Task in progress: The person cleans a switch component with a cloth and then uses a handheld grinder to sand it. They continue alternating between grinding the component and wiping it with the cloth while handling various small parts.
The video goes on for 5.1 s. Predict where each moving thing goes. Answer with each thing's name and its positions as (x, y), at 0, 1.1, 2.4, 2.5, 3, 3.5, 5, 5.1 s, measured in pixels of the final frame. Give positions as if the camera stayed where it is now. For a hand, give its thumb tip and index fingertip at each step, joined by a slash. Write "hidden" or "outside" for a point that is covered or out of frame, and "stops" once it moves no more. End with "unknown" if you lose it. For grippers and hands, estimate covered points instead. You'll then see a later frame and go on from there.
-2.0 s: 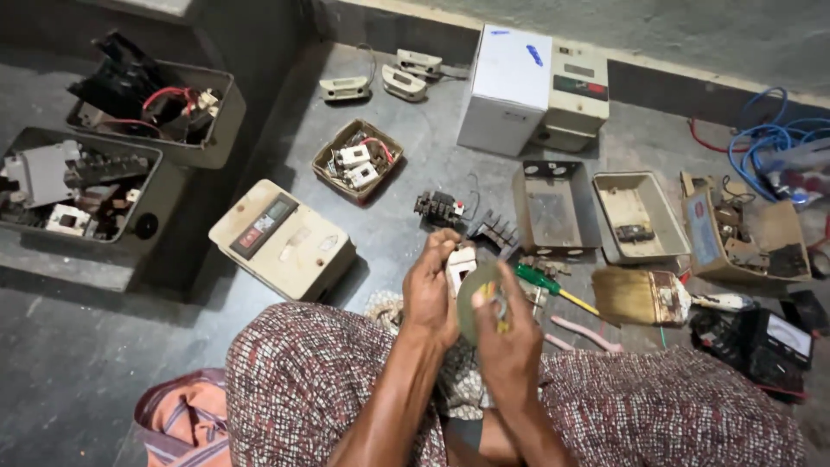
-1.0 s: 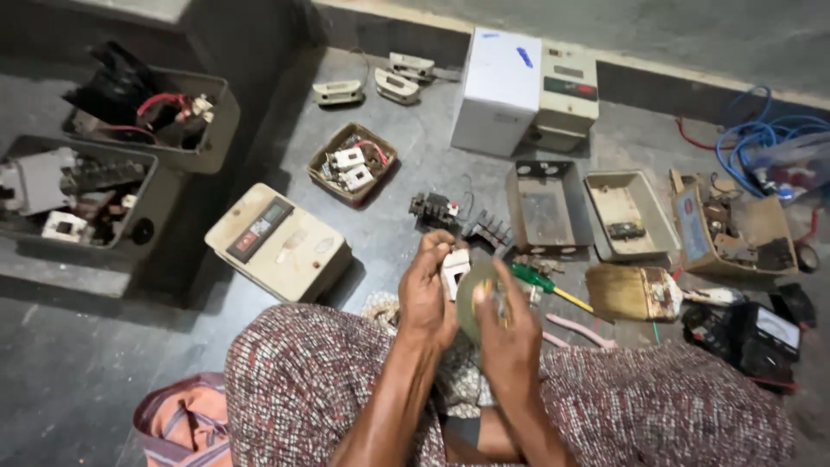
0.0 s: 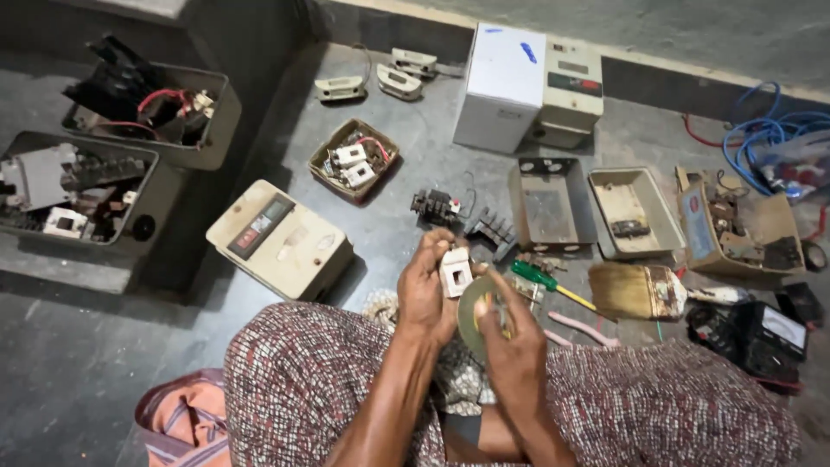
left hand: (439, 243)/(450, 239) (442, 242)/(458, 233) (453, 247)/(464, 237) (453, 247)/(464, 237) (459, 249)/(468, 239) (458, 249)/(465, 238) (450, 247)/(455, 233) (450, 247)/(455, 232)
right hand: (482, 305)/(492, 270) (464, 319)/(486, 272) (465, 307)/(489, 270) (463, 312)/(489, 271) (465, 298)/(487, 265) (468, 308)/(493, 276) (479, 300)/(508, 270) (475, 301)/(504, 266)

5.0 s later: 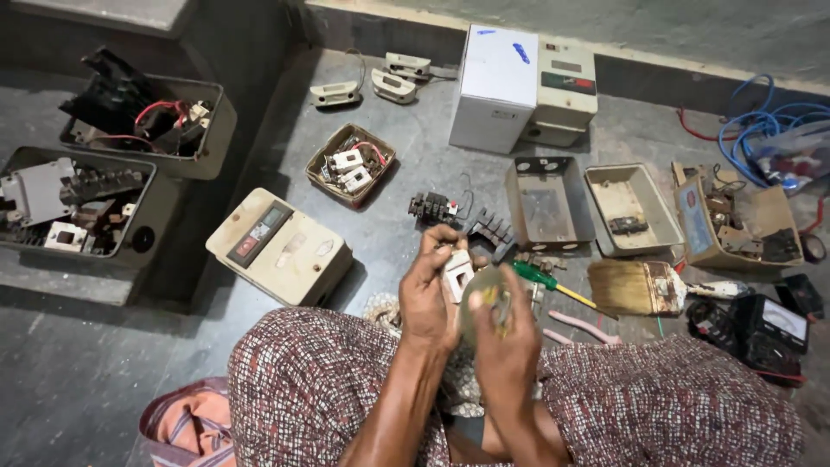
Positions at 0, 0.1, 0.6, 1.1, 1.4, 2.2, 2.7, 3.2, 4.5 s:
white switch coil component: (458, 275) (459, 274) (459, 275) (464, 279) (461, 272) (459, 270) (462, 273) (464, 273) (470, 289)
grinding disc with yellow label: (486, 304) (484, 312) (478, 319) (492, 289) (486, 298) (479, 298) (484, 289) (482, 283) (522, 275)
left hand: (447, 250)/(452, 236) (446, 250)/(451, 235) (446, 251)/(453, 238) (454, 253)/(461, 240) (452, 255)/(461, 244) (430, 238)/(467, 240) (448, 245)/(474, 247) (453, 247)/(480, 242) (451, 247)/(474, 237)
right hand: (477, 302)/(506, 271) (472, 303)/(500, 268) (469, 311)/(499, 277) (483, 282)/(511, 254) (476, 288)/(503, 253) (471, 288)/(495, 256) (481, 276)/(501, 245) (487, 276)/(500, 244) (516, 266)/(535, 236)

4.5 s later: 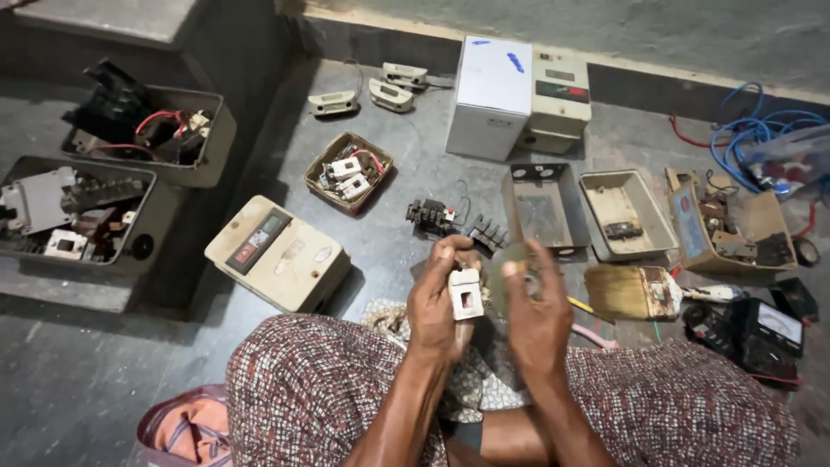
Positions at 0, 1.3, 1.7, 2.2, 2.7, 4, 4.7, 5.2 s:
white switch coil component: (466, 293) (459, 283) (444, 286) (442, 274) (450, 271) (464, 284) (464, 282) (461, 295)
grinding disc with yellow label: (516, 279) (484, 315) (471, 316) (498, 290) (476, 300) (480, 299) (471, 308) (478, 280)
left hand: (446, 252)/(468, 241) (415, 257)/(437, 215) (415, 265)/(445, 266) (419, 246)/(443, 244) (432, 237)/(454, 248) (445, 251)/(467, 253) (445, 255)/(467, 260) (444, 261)/(465, 261)
right hand: (511, 270)/(529, 240) (466, 304)/(464, 296) (449, 301)/(451, 292) (491, 293)/(495, 261) (458, 292)/(482, 254) (477, 287)/(490, 254) (463, 296)/(475, 264) (474, 269)/(485, 242)

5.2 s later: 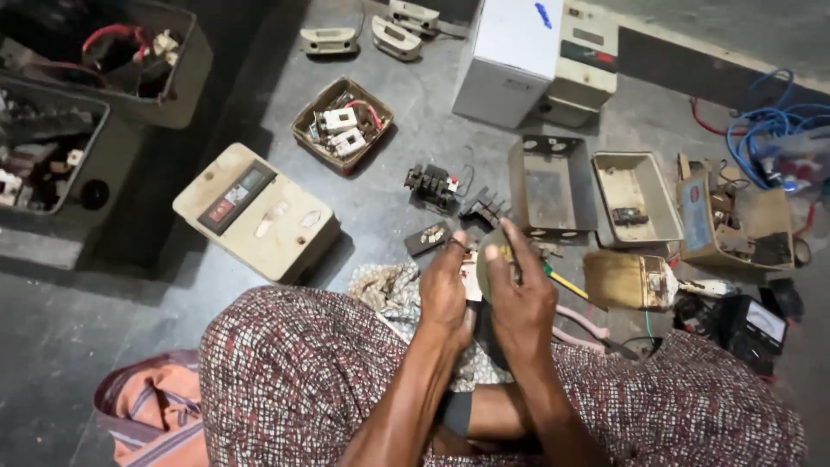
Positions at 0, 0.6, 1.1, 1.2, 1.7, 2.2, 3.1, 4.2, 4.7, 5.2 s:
grinding disc with yellow label: (495, 265) (489, 295) (487, 280) (495, 246) (499, 253) (484, 295) (484, 278) (485, 297) (552, 274) (546, 315)
left hand: (456, 239)/(479, 241) (456, 239)/(478, 242) (453, 237)/(470, 244) (457, 243)/(474, 240) (458, 241)/(475, 241) (455, 240)/(476, 245) (457, 246)/(476, 240) (460, 249)/(479, 247) (464, 235)/(491, 257) (467, 246)/(479, 244)
right hand: (494, 253)/(507, 224) (486, 283)/(503, 252) (483, 264)/(501, 232) (494, 241)/(505, 218) (498, 244)/(510, 217) (483, 283)/(496, 254) (484, 264)/(497, 233) (484, 284)/(496, 253) (565, 259)/(547, 240) (567, 300)/(538, 303)

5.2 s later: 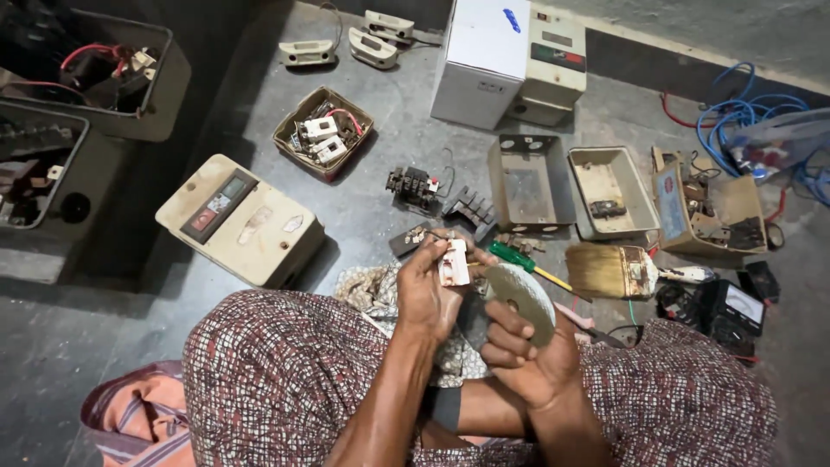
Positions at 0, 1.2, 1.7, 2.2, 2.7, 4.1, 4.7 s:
white switch coil component: (453, 263) (457, 256) (458, 255) (456, 263) (446, 259) (470, 272) (475, 282)
grinding disc with yellow label: (517, 304) (497, 278) (493, 282) (499, 258) (486, 293) (550, 273) (515, 278)
left hand: (440, 241)/(451, 239) (440, 252)/(454, 236) (442, 264)/(460, 240) (453, 271)/(461, 244) (443, 274)/(447, 239) (443, 247)/(467, 243) (437, 235)/(487, 252)
right hand: (537, 288)/(509, 293) (489, 265)/(514, 230) (481, 270)/(506, 231) (494, 252)/(514, 219) (475, 283)/(499, 244) (546, 255)/(549, 234) (521, 281)/(522, 275)

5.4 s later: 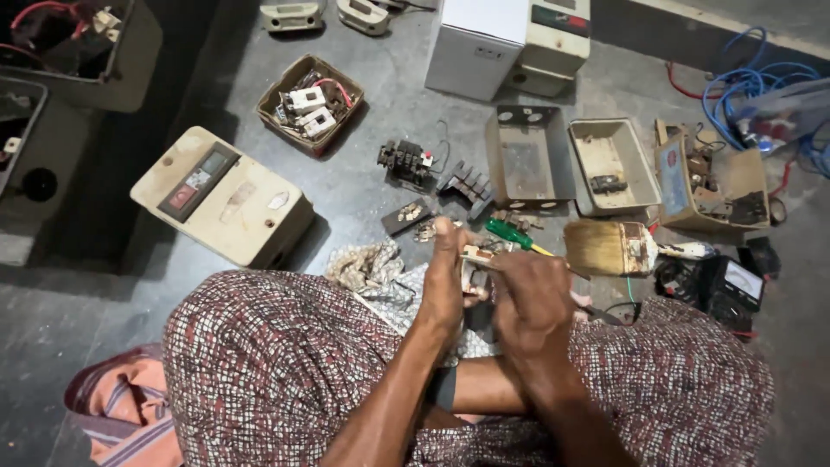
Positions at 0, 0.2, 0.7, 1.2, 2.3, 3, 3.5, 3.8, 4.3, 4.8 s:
white switch coil component: (472, 272) (466, 270) (464, 259) (457, 262) stops
grinding disc with yellow label: (486, 263) (496, 261) (511, 288) (499, 283) (496, 282) (494, 272) (493, 252) (496, 256) (496, 276) (496, 279)
left hand: (436, 222)/(485, 247) (429, 221)/(479, 240) (453, 228)/(472, 220) (446, 223)/(467, 223) (444, 230)/(463, 223) (431, 221)/(452, 221) (441, 230)/(462, 222) (442, 230)/(465, 220) (447, 230)/(466, 223) (438, 231)/(456, 236)
right hand: (504, 269)/(495, 261) (514, 274)/(505, 257) (515, 282)/(527, 254) (494, 275)/(516, 241) (489, 275)/(512, 245) (489, 263)/(510, 233) (487, 245)/(508, 216) (489, 253)/(507, 221) (488, 268)/(508, 238) (488, 270)/(508, 240)

